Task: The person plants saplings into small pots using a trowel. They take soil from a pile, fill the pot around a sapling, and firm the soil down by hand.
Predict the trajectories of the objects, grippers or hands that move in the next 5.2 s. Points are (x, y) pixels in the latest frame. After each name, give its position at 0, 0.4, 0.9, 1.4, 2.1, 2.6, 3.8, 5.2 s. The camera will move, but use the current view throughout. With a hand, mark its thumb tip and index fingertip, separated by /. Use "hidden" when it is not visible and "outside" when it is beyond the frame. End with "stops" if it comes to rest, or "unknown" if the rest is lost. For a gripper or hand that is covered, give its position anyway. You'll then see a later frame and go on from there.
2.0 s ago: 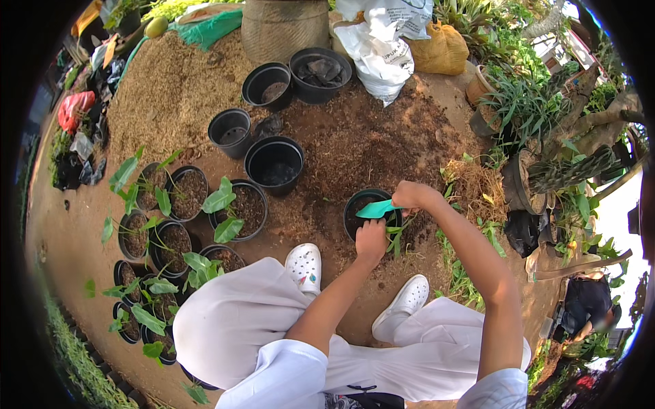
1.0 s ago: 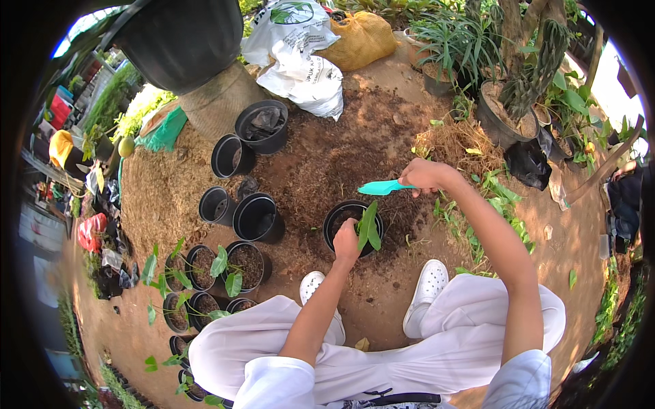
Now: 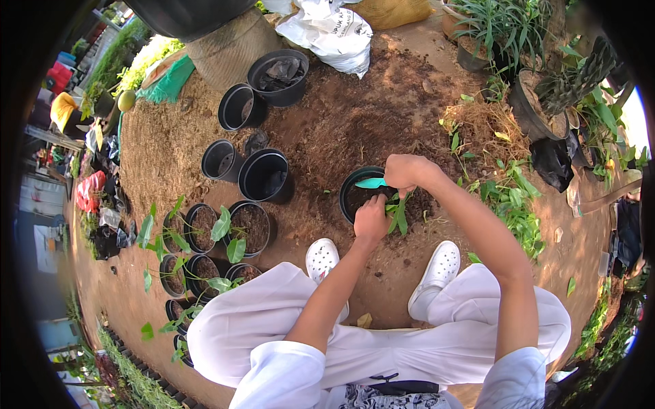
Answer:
turquoise hand trowel: (376, 183) (372, 181) (369, 181) (370, 185) (375, 180) (371, 186) (365, 189) (429, 190)
sapling with a broad green leaf: (397, 214) (398, 212) (397, 210) (399, 211) (398, 211) (402, 211) (399, 212) (364, 180)
left hand: (388, 211)/(384, 200) (388, 211)/(383, 199) (388, 210)/(382, 199) (389, 208)/(385, 200) (387, 210)/(381, 201) (392, 210)/(384, 200) (388, 210)/(382, 203) (371, 190)/(372, 185)
right hand: (394, 180)/(398, 189) (392, 179)/(397, 187) (390, 177)/(393, 183) (391, 178)/(392, 181) (393, 175)/(400, 183) (388, 179)/(399, 188) (378, 182)/(387, 179) (457, 190)/(460, 193)

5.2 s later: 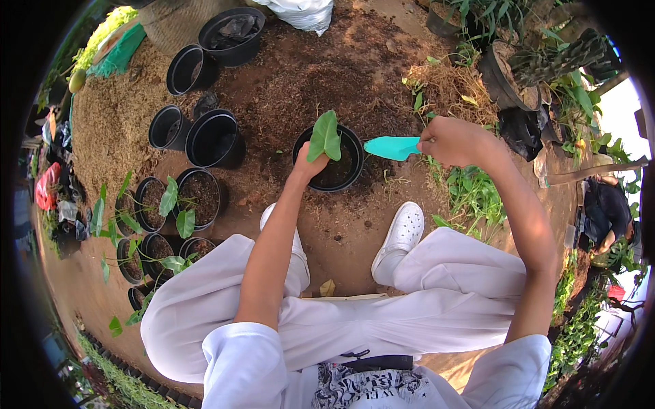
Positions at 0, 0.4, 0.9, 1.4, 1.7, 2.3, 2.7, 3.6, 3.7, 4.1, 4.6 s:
turquoise hand trowel: (397, 147) (357, 163) (348, 160) (344, 169) (338, 177) (332, 178) (337, 169) (349, 150) (350, 156) stops
left hand: (332, 148)/(332, 143) (329, 143)/(325, 137) (329, 145)/(323, 140) (328, 144)/(321, 140) (323, 143)/(321, 138) (321, 142)/(319, 138) (322, 142)/(319, 139) (325, 142)/(321, 139) (325, 143)/(322, 140) stops
right hand: (428, 149)/(430, 152) (376, 180)/(378, 177) (367, 172)/(368, 168) (364, 179)/(368, 174) (352, 195)/(354, 189) (345, 190)/(348, 186) (351, 178)/(352, 173) (349, 179)/(351, 176) (351, 188)/(350, 183) (360, 179)/(363, 177) (369, 177)/(372, 172)

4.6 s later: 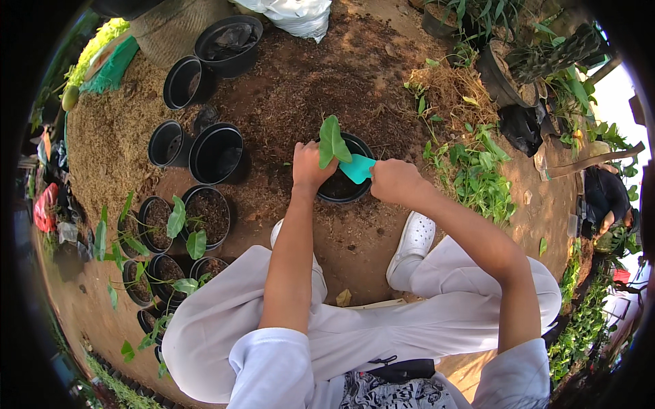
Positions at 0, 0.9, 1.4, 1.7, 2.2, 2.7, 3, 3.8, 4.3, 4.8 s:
turquoise hand trowel: (359, 169) (361, 180) (350, 183) (348, 192) (356, 195) (354, 176) (353, 168) (359, 163) (347, 192) (345, 186)
right hand: (379, 185)/(381, 180) (381, 194)/(382, 190) (371, 192)/(372, 186) (362, 188)/(364, 182) (366, 190)/(367, 182) (369, 177)/(370, 170) (371, 170)/(371, 163) (376, 176)/(379, 174) (371, 197)/(372, 192) (370, 196)/(369, 190)

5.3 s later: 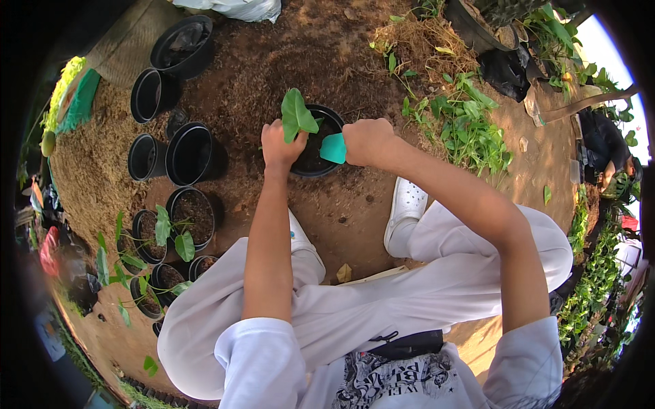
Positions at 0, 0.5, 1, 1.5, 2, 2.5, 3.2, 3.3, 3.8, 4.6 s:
turquoise hand trowel: (335, 148) (330, 148) (325, 147) (330, 145) (345, 133) (330, 134) (327, 140) (328, 141) (330, 148) (326, 143)
left hand: (306, 126)/(298, 128) (308, 125)/(298, 130) (310, 126)/(301, 130) (308, 132)/(298, 132) (309, 153)/(285, 137) (323, 160)/(287, 137) (324, 162)/(295, 143) (322, 161)/(294, 140) (323, 165)/(291, 148) (327, 161)/(297, 149)
right hand: (355, 151)/(357, 143) (341, 146)/(335, 143) (350, 136)/(351, 132) (351, 143)/(349, 139) (369, 130)/(364, 124) (352, 142)/(350, 136) (348, 152)/(348, 146) (346, 154)/(347, 150) (348, 152)/(349, 147) (345, 150)/(347, 142)

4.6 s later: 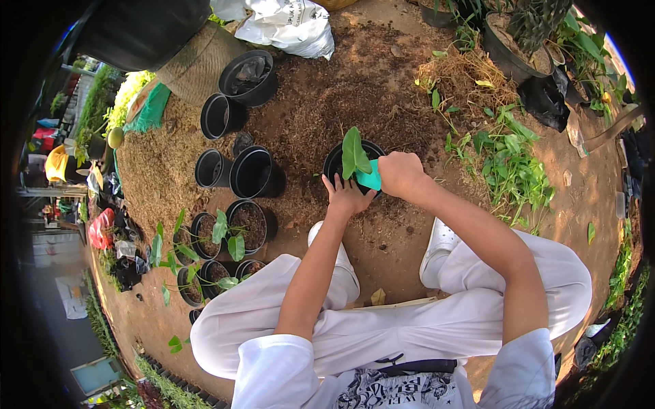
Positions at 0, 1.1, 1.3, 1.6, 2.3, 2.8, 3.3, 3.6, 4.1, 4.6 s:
turquoise hand trowel: (370, 175) (392, 155) (398, 141) (415, 113) (396, 108) (374, 98) (373, 129) (374, 132) (389, 130) (406, 120)
left hand: (374, 192)/(349, 178) (391, 193)/(367, 192) (387, 189)/(366, 190) (371, 195)/(358, 189) (365, 191)/(355, 192) (363, 190)/(356, 189) (363, 189)/(355, 190) (362, 186)/(353, 185) (363, 173)/(338, 144) (366, 163)/(351, 139)
right hand: (387, 182)/(389, 175) (416, 152)/(413, 146) (424, 139)/(424, 135) (424, 117)/(437, 122) (410, 113)/(411, 122) (385, 111)/(387, 106) (377, 134)/(375, 133) (378, 136)/(376, 142) (391, 129)/(388, 132) (410, 120)/(405, 121)

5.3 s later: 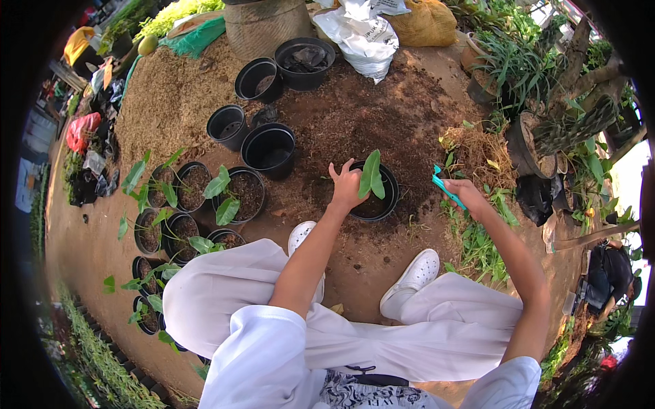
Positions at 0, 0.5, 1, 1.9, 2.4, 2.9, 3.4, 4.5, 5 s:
turquoise hand trowel: (438, 180) (432, 204) (419, 210) (396, 194) (393, 196) (381, 204) (388, 186) stops
sapling with a broad green leaf: (372, 175) (371, 173) (372, 172) (353, 166) stops
left hand: (368, 187)/(367, 179) (364, 185)/(361, 173) (360, 185)/(367, 167) (347, 176)/(343, 165) (352, 175)/(350, 165) (355, 177)/(353, 164) (352, 178)/(349, 166) (350, 179)/(351, 174) (349, 179)/(350, 174)
right hand: (446, 183)/(440, 188) (440, 206)/(439, 218) (426, 213)/(430, 225) (405, 187)/(403, 189) (409, 190)/(406, 185) (401, 199)/(402, 199) (406, 191)/(406, 190) (395, 202)/(396, 201) (392, 206)/(394, 204)

